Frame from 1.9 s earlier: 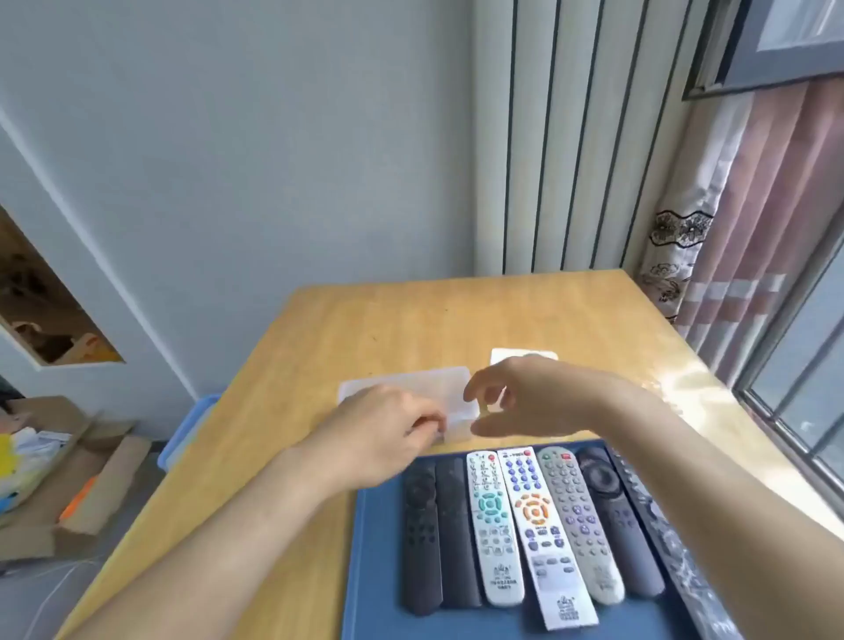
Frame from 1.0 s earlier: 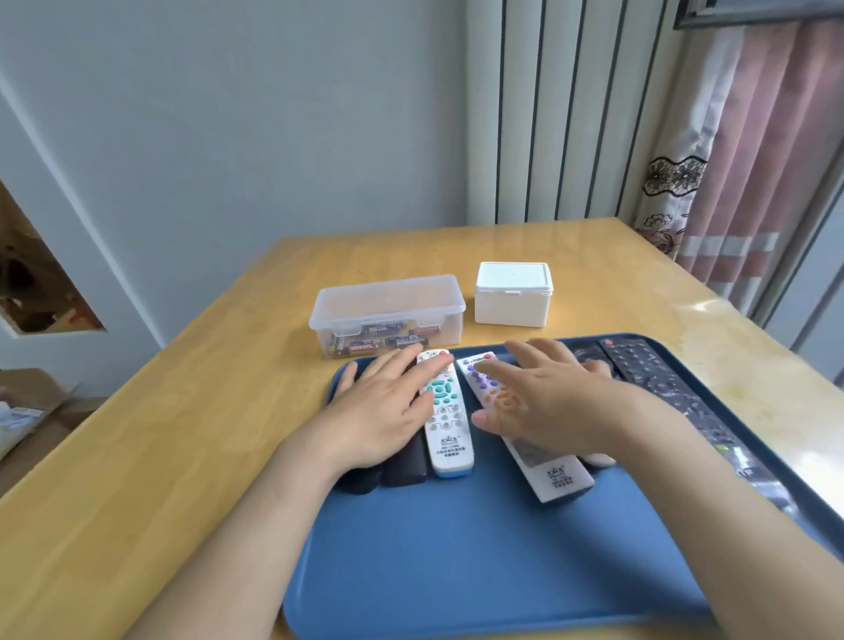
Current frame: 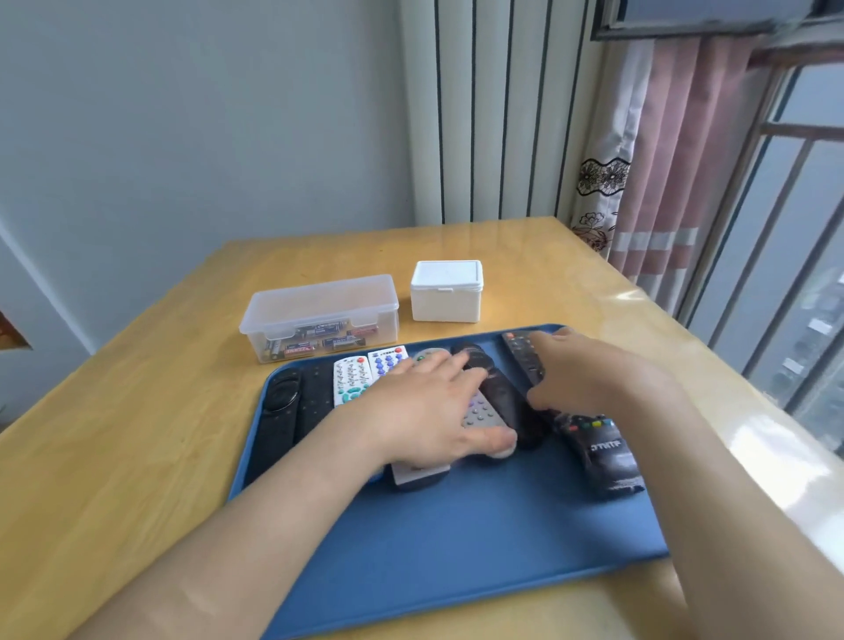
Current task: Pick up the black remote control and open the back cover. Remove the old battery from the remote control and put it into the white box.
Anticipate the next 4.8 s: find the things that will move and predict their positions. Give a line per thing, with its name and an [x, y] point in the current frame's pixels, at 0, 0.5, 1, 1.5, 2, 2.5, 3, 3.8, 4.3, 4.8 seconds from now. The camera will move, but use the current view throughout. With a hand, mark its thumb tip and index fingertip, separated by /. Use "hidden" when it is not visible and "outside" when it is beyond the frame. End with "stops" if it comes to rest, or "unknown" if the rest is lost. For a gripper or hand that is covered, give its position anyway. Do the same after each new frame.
long black remote in plastic wrap: [570, 412] [477, 303] [380, 297] [402, 311] [337, 332] [397, 327] [381, 333] [374, 342] [366, 345] [388, 331]
black battery cover: hidden [477, 356] [403, 352] [421, 371] [361, 374] [355, 484] [369, 550] stops
blue and silver battery: hidden hidden hidden hidden hidden [422, 357] [416, 376] [403, 377] [390, 364] [373, 347]
blue and orange battery: hidden hidden hidden hidden hidden [409, 360] [403, 375] [392, 381] [387, 386] [404, 376]
left hand: [511, 432]/[486, 364] [472, 330]/[474, 303] [405, 336]/[388, 289] [423, 362]/[422, 325] [395, 368]/[348, 356] [363, 506]/[382, 500] [401, 384]/[395, 350] [399, 393]/[391, 349] [407, 389]/[403, 359] [388, 352]/[387, 306]
right hand: [526, 393]/[539, 363] [488, 271]/[444, 274] [411, 317]/[365, 319] [425, 348]/[380, 331] [373, 316]/[360, 328] [407, 314]/[393, 304] [417, 296]/[387, 328] [408, 289]/[377, 321] [408, 293]/[384, 342] [428, 285]/[386, 314]

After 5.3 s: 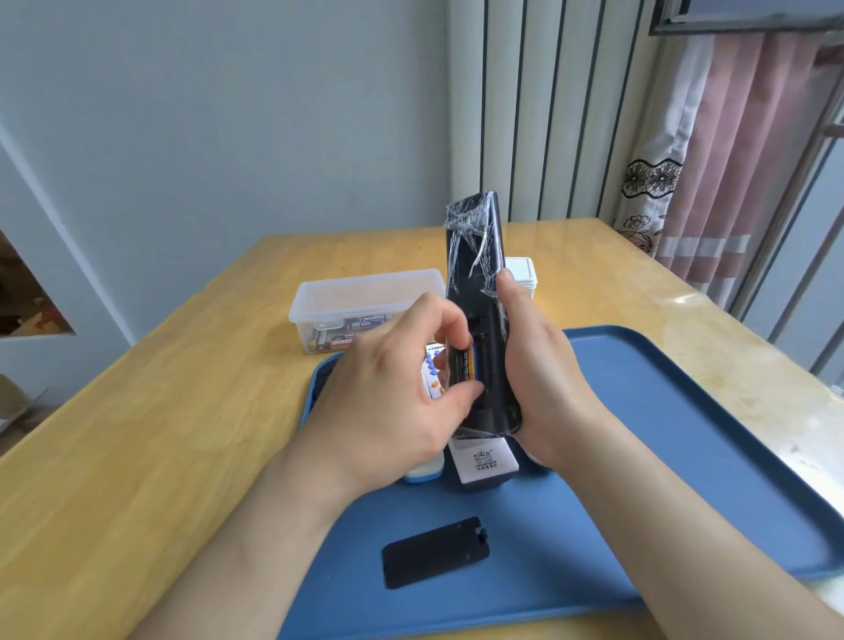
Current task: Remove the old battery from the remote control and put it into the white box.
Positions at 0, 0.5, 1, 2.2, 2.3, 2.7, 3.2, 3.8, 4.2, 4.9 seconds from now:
long black remote in plastic wrap: [480, 317] [471, 320] [471, 320] [480, 315] [480, 314] [481, 323] [481, 328] [485, 323] [488, 324] [504, 319]
blue and orange battery: [468, 363] [465, 379] [473, 381] hidden hidden hidden [482, 386] [488, 385] [491, 385] [480, 340]
left hand: [483, 388]/[462, 346] [474, 378]/[456, 342] [472, 395]/[475, 362] [468, 383]/[486, 383] [466, 383]/[482, 383] [458, 375]/[483, 382] [483, 388]/[491, 380] [474, 382]/[490, 384] [483, 386]/[498, 378] [481, 345]/[475, 333]
right hand: [496, 264]/[446, 293] [490, 273]/[444, 310] [486, 258]/[441, 323] [495, 259]/[445, 306] [494, 259]/[448, 308] [495, 265]/[448, 326] [489, 265]/[451, 328] [489, 266]/[454, 318] [493, 266]/[460, 321] [491, 285]/[471, 307]

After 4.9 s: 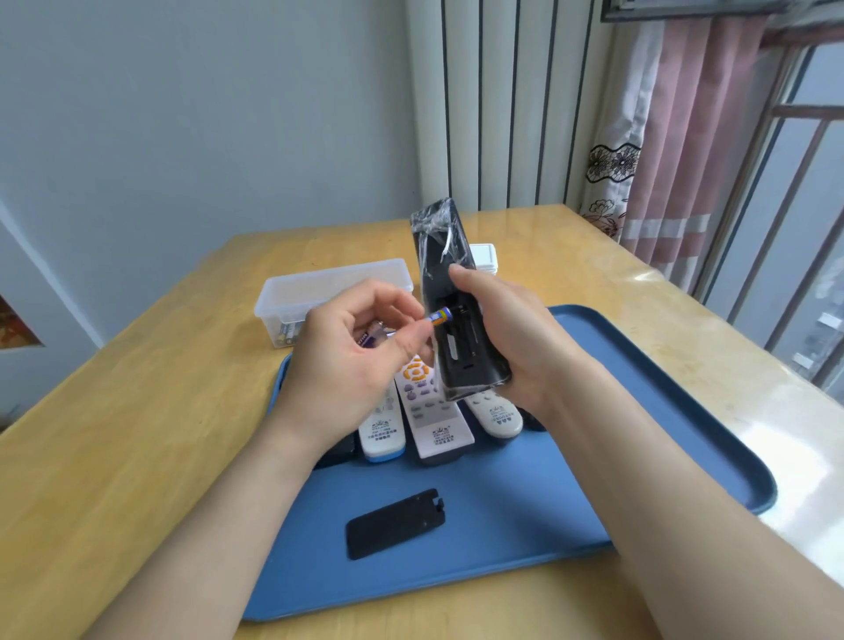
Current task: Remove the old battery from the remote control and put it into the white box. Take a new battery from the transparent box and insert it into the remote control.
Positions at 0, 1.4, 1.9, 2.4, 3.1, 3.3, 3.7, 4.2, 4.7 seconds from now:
long black remote in plastic wrap: [456, 301] [592, 393] [592, 393] [592, 393] [592, 393] [592, 393] [548, 416] [546, 409] [554, 409]
small white lidded box: [480, 263] [467, 273] [467, 283] [471, 290] [475, 280] stops
left hand: [431, 325]/[424, 314] [461, 261]/[447, 263] [454, 228]/[446, 236] [456, 244]/[483, 198] [462, 448]/[456, 428] [465, 494]/[457, 431] [427, 467]/[448, 382] [491, 418]/[495, 366] [322, 326]/[313, 283]
right hand: [441, 268]/[424, 290] [468, 293]/[481, 230] [479, 313]/[495, 220] [479, 318]/[490, 259] [473, 302]/[480, 288] [494, 351]/[502, 315] [478, 338]/[485, 370] [508, 354]/[484, 331] [400, 305]/[384, 275]

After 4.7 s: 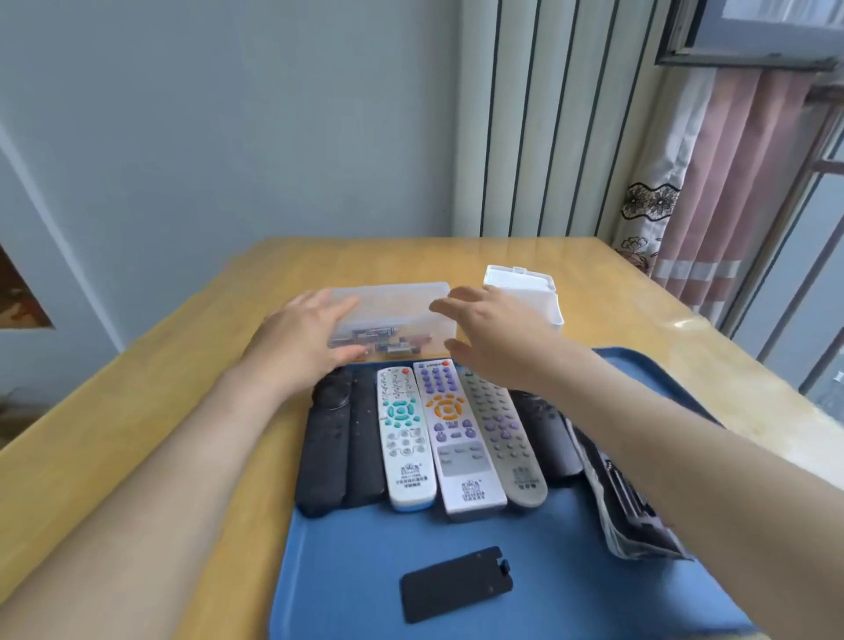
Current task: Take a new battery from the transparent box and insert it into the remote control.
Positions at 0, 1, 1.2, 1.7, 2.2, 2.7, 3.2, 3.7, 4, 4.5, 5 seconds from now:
long black remote in plastic wrap: [615, 488] [615, 488] [615, 488] [615, 488] [615, 488] [615, 488] [603, 453] [626, 443] [584, 343] [560, 338] [560, 341]
red and silver battery: hidden hidden hidden hidden [389, 278] [433, 255] [520, 356] [572, 404] [588, 351] [535, 391] [552, 372]
red and silver battery: hidden hidden hidden hidden [353, 291] [394, 253] [431, 280] [478, 315] [514, 341] hidden hidden
left hand: [361, 345]/[354, 298] [330, 270]/[318, 247] [335, 281]/[328, 275] [401, 304]/[356, 344] [351, 296]/[373, 290] [440, 269]/[440, 237] [537, 362]/[529, 356] [577, 402]/[561, 389] [595, 353]/[586, 345] [549, 384]/[539, 384] [561, 400]/[563, 371]
right hand: [448, 332]/[432, 299] [426, 297]/[420, 309] [421, 303]/[415, 313] [410, 323]/[414, 318] [391, 269]/[389, 283] [429, 242]/[432, 265] [569, 399]/[631, 413] [590, 424]/[610, 419] [553, 305]/[550, 311] [545, 294]/[537, 292] [593, 256]/[523, 300]

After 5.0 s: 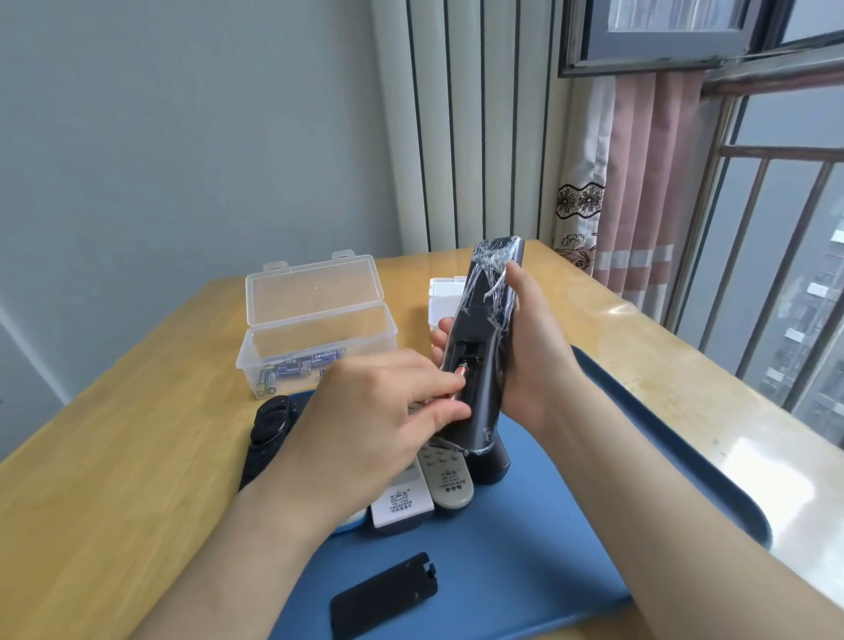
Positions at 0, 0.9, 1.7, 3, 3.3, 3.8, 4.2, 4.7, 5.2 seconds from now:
long black remote in plastic wrap: [480, 346] [454, 357] [428, 309] [426, 327] [421, 322] [400, 324] [406, 326] [423, 327] [432, 329]
red and silver battery: [459, 377] [431, 400] [399, 347] [431, 351] [420, 358] [404, 381] [411, 375] [423, 365] [434, 356]
red and silver battery: hidden [386, 397] [358, 366] [368, 366] [367, 341] [401, 358] [415, 355] [432, 354] [445, 352]
left hand: [467, 403]/[471, 376] [432, 426]/[436, 377] [399, 359]/[395, 318] [366, 359]/[387, 341] [362, 333]/[387, 319] [411, 350]/[399, 328] [420, 352]/[414, 321] [425, 365]/[432, 330] [436, 565]/[453, 505]
right hand: [494, 263]/[444, 311] [468, 281]/[438, 308] [392, 363]/[382, 327] [416, 340]/[402, 337] [403, 353]/[398, 332] [427, 289]/[379, 317] [437, 296]/[386, 326] [423, 339]/[405, 342] [430, 338]/[413, 339]

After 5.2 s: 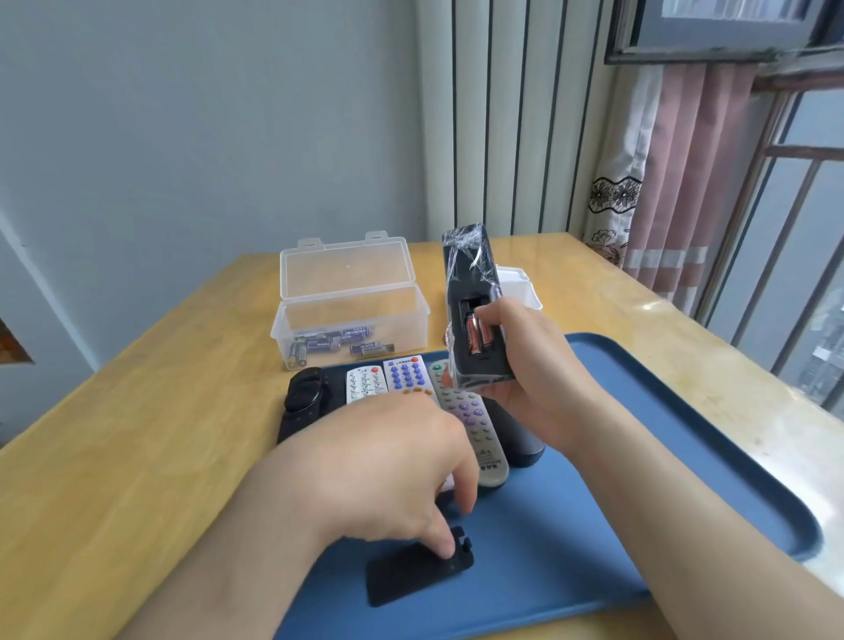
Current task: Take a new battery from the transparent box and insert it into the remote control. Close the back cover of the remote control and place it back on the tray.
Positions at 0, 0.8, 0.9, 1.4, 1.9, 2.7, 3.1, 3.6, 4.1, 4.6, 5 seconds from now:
long black remote in plastic wrap: [475, 306] [468, 304] [462, 305] [442, 312] [450, 310] [471, 286] [604, 377] [675, 470] [661, 409] stops
black battery cover: [419, 567] [453, 382] [435, 336] [446, 349] [456, 357] hidden hidden hidden hidden hidden hidden
short black remote with round dial: [514, 430] [514, 430] [514, 430] [514, 430] [514, 430] [514, 430] [514, 430] [514, 430] [537, 388] [533, 357] [527, 366]
left hand: [473, 536]/[490, 481] [452, 382]/[439, 339] [426, 320]/[417, 291] [433, 323]/[434, 292] [451, 329]/[451, 303] [458, 352]/[475, 312] [523, 470]/[522, 403] [544, 478]/[536, 415] [506, 430]/[507, 406] [516, 398]/[493, 347] [521, 394]/[487, 386]
right hand: [471, 316]/[452, 317] [489, 281]/[445, 302] [481, 280]/[436, 304] [466, 275]/[424, 292] [454, 303]/[433, 325] [455, 314]/[475, 308] [589, 372]/[593, 355] [557, 367]/[560, 356] [504, 399]/[526, 377] [503, 323]/[475, 332] [490, 319]/[459, 347]

